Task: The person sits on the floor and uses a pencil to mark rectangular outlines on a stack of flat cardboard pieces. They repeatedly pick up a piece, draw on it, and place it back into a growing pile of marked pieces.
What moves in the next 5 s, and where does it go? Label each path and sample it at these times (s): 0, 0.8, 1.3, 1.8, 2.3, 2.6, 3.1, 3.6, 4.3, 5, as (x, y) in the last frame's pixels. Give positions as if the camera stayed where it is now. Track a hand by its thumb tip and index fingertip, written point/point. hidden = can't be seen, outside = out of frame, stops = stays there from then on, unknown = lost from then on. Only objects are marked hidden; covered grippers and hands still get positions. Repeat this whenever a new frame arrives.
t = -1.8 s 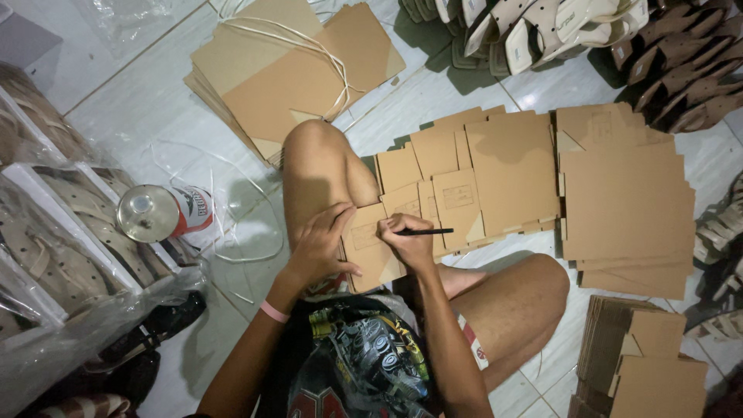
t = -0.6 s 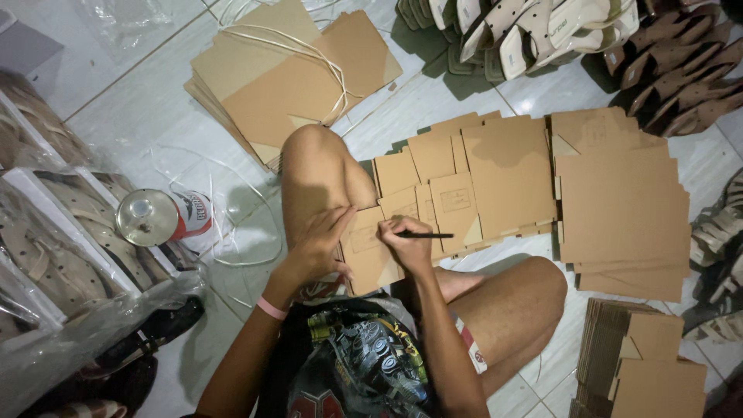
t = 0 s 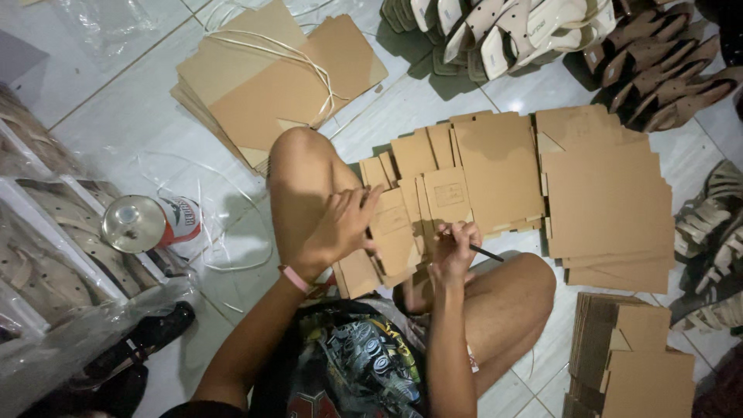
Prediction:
black pencil: (478, 250) (419, 264) (433, 273) (417, 277) (425, 262) (430, 252) (428, 268) (432, 267) (405, 242) (385, 237)
flat brown cardboard piece: (395, 230) (420, 212) (419, 217) (400, 216) (398, 210) (418, 182) (400, 214) (382, 201) stops
flat brown cardboard piece: (358, 274) (358, 274) (358, 274) (358, 274) (358, 274) (418, 260) (343, 264) (356, 270) (311, 257) (294, 235)
left hand: (379, 256)/(379, 186) (417, 229)/(409, 176) (417, 240)/(415, 211) (395, 240)/(392, 216) (391, 236)/(392, 217) (389, 228)/(390, 208) (344, 248)/(332, 220) (359, 255)/(350, 239) (303, 229)/(299, 212) (328, 236)/(307, 214)
right hand: (456, 226)/(460, 241) (424, 250)/(441, 214) (425, 254)/(443, 223) (415, 256)/(422, 231) (416, 255)/(417, 230) (463, 226)/(461, 191) (448, 252)/(443, 216) (442, 260)/(440, 228) (377, 228)/(371, 223) (345, 219)/(357, 230)

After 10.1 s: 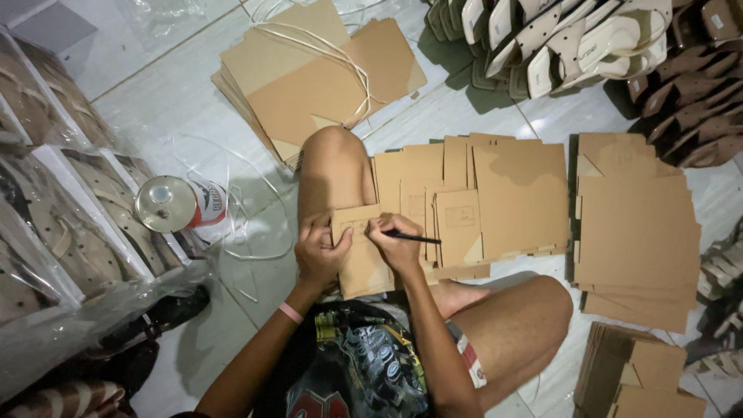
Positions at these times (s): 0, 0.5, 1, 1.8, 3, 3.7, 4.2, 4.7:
black pencil: (411, 237) (544, 220) (537, 230) (535, 270) (556, 288) (630, 311) (501, 247) (435, 252)
fanned bunch of flat cardboard pieces: (505, 200) (511, 195) (486, 193) (475, 250) (506, 228) (668, 254) (661, 246) (661, 246)
flat brown cardboard piece: (362, 253) (369, 246) (375, 218) hidden hidden hidden hidden hidden
stack of flat cardboard pieces: (462, 273) (462, 273) (462, 273) (462, 273) (462, 273) (479, 252) (452, 223) (397, 208)
left hand: (348, 230)/(332, 210) (348, 230)/(336, 213) (364, 204)/(359, 187) (366, 257)/(335, 211) (468, 243)/(465, 207) (446, 258)/(440, 224) (377, 246)/(356, 229) (316, 239)/(310, 227)
right hand: (375, 220)/(385, 231) (554, 209)/(571, 207) (528, 223)/(555, 218) (536, 247)/(551, 220) (537, 259)/(546, 251) (644, 309)/(646, 311) (484, 223)/(469, 218) (399, 234)/(402, 229)

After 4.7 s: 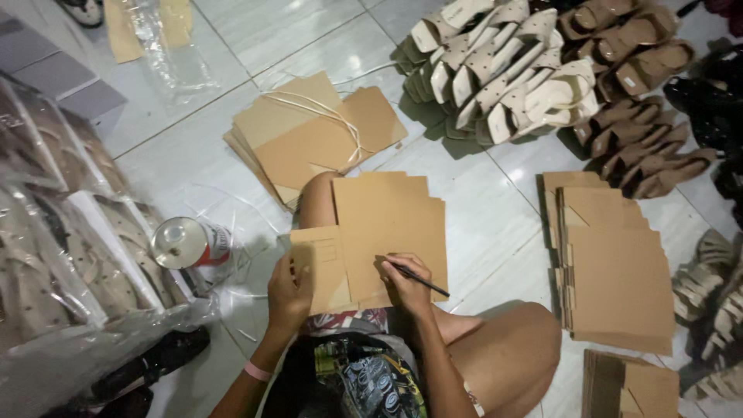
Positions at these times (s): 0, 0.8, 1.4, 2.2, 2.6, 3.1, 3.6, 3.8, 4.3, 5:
black pencil: (418, 279) (403, 261) (443, 274) hidden hidden (494, 256) (536, 267) (547, 273) (437, 257) (416, 256)
stack of flat cardboard pieces: (381, 238) (410, 241) (418, 241) (437, 265) (453, 287) (469, 263) (472, 220) (517, 233) (394, 245) (393, 265)
left hand: (311, 270)/(306, 260) (357, 281)/(332, 257) (356, 274)/(333, 251) (447, 328)/(423, 254) (491, 365)/(459, 267) (441, 302)/(446, 257) (312, 244)/(311, 232) (312, 239)/(308, 221) (360, 268)/(339, 224) (292, 190)/(275, 193)
right hand: (385, 264)/(387, 259) (367, 246)/(377, 256) (422, 234)/(424, 239) (453, 239)/(443, 248) (435, 250)/(418, 253) (497, 243)/(473, 241) (535, 255)/(511, 250) (545, 258)/(521, 252) (442, 243)/(450, 237) (425, 244)/(435, 236)

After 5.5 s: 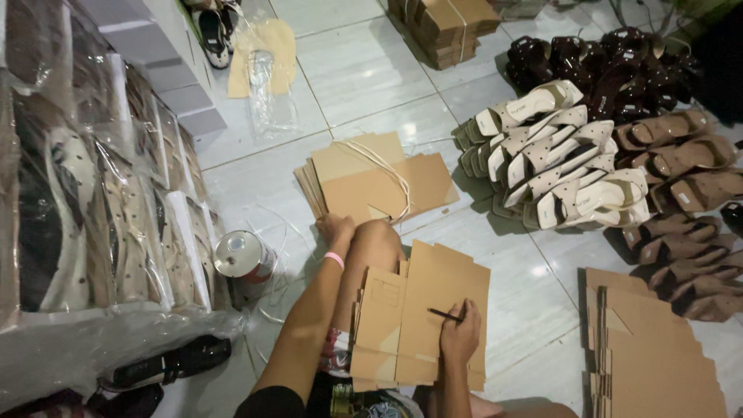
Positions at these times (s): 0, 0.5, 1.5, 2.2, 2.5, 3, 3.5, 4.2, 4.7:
black pencil: (446, 315) (442, 316) (433, 245) (463, 330) (477, 369) (528, 345) (527, 340) (524, 333) (443, 346)
stack of flat cardboard pieces: (430, 316) (428, 318) (503, 291) (503, 291) (503, 291) (512, 364) (588, 336) (580, 332) (507, 304)
batch of flat cardboard box blanks: (378, 186) (382, 180) (406, 200) (480, 179) (527, 269) (501, 316) (508, 322) (482, 314) (461, 305)
white plastic string: (388, 166) (388, 166) (388, 166) (300, 203) (303, 212) stops
left hand: (347, 218)/(327, 217) (347, 210)/(339, 213) (336, 236)/(328, 222) (345, 246)/(339, 229) (387, 283)/(378, 266) (417, 322)/(403, 283) (414, 347)/(417, 325) (386, 311)/(381, 289) (382, 300)/(378, 285)
right hand: (457, 306)/(468, 300) (454, 308)/(465, 302) (438, 222)/(429, 205) (487, 237)/(493, 227) (473, 326)/(474, 325) (521, 339)/(534, 344) (526, 336)/(530, 321) (518, 315)/(525, 308) (418, 323)/(414, 316)

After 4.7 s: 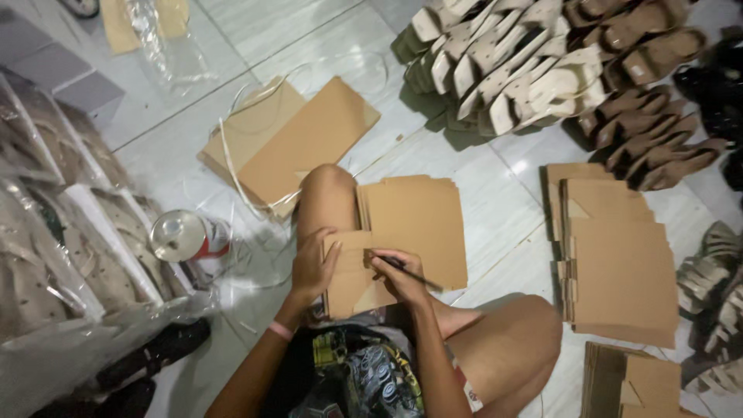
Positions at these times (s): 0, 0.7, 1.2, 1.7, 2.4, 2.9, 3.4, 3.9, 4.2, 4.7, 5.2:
black pencil: (410, 274) (397, 264) (396, 265) (398, 262) (403, 264) stops
stack of flat cardboard pieces: (404, 238) (364, 201) (370, 192) (373, 190) (371, 190) (368, 186) (373, 188) (375, 188) (375, 191) (375, 190) (373, 185)
left hand: (337, 246)/(330, 231) (321, 240)/(324, 234) (325, 241)/(324, 236) stops
right hand: (382, 258)/(377, 252) (359, 248)/(366, 259) (358, 248)/(366, 257) (361, 247)/(368, 257) (362, 249)/(369, 261) (358, 253)/(365, 264) (359, 252)/(366, 263) (361, 252)/(370, 264) stops

